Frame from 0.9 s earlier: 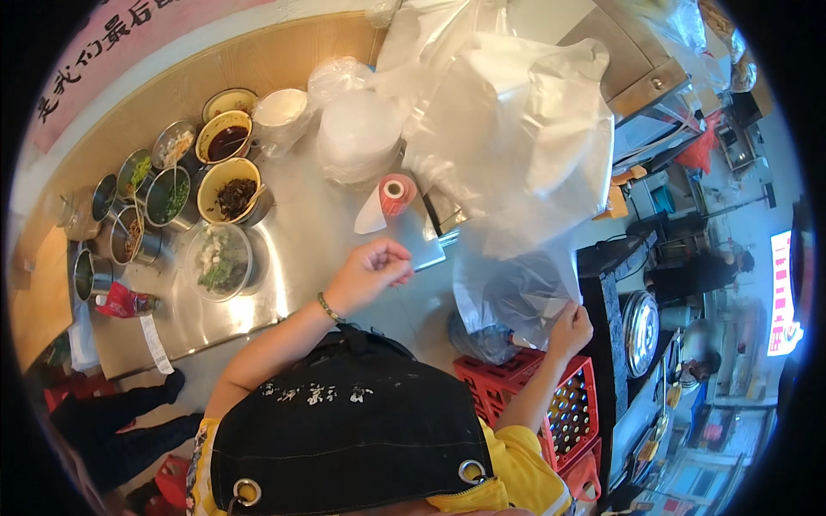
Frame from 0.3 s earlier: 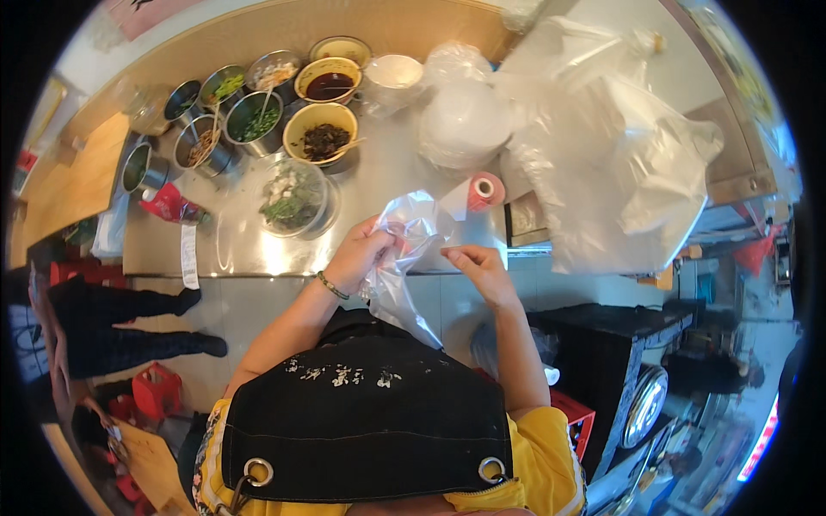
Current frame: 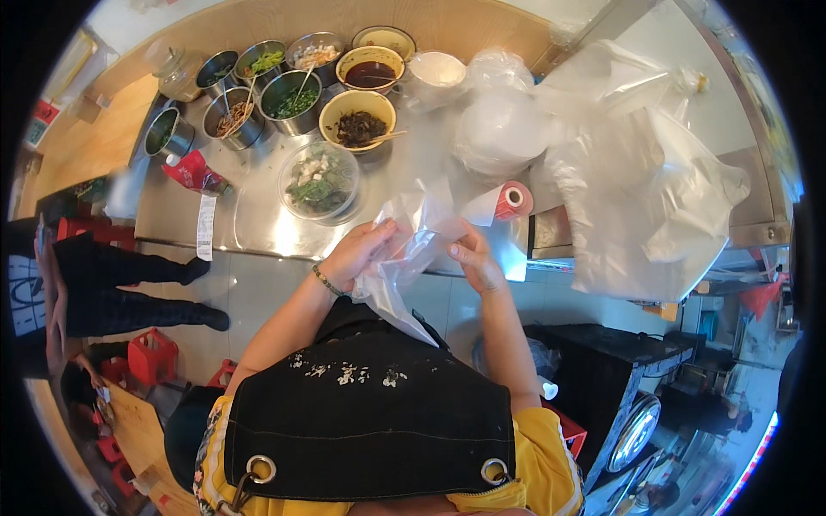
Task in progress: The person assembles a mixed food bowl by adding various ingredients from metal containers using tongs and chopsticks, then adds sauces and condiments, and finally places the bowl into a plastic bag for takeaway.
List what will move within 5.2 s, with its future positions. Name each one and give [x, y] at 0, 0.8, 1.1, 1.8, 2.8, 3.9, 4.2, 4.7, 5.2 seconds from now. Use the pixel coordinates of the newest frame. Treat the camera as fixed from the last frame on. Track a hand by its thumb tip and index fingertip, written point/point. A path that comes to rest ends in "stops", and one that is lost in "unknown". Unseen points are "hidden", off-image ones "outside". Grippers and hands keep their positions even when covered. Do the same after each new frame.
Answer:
translucent plastic takeaway bag: [407, 255] [436, 265] [428, 281] [437, 277] [412, 298] [349, 291] [370, 290] [366, 245] [358, 266]
left hand: [391, 222]/[405, 238] [422, 257]/[417, 244] [415, 273]/[413, 269] [329, 249]/[326, 254] [366, 276]/[374, 268] [295, 276]/[294, 266] [302, 279]/[306, 263] [321, 223]/[313, 201] [319, 229]/[326, 211]
right hand: [449, 245]/[440, 226] [461, 260]/[465, 258] [422, 263]/[421, 256] [499, 279]/[499, 279] [438, 278]/[441, 259] [391, 279]/[391, 277] [418, 283]/[423, 279] [380, 173]/[385, 177] [385, 198]/[390, 185]

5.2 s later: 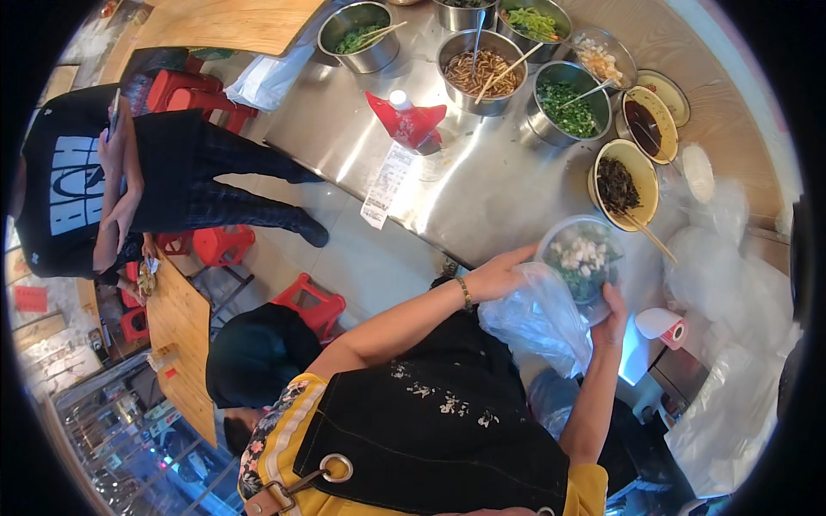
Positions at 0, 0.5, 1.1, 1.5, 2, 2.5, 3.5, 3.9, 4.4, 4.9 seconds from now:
translucent plastic takeaway bag: [539, 317] [541, 261] [533, 269] [572, 269] [583, 276] [527, 276] [547, 248] stops
clear lidded bowl of food: [580, 262] [622, 293] [557, 258] stops
left hand: [536, 275]/[545, 251] [529, 213]/[523, 207] [518, 231]/[517, 231] [522, 245]/[516, 229] [522, 229]/[524, 215] [550, 279]/[572, 256] [600, 227]/[602, 216] [589, 232]/[594, 221] [592, 229]/[594, 220] [585, 232]/[587, 223]
right hand: [608, 284]/[608, 260] [653, 321]/[647, 294] [596, 283]/[604, 269] [628, 277]/[624, 277] [659, 325]/[653, 325] [627, 334]/[622, 330] unknown

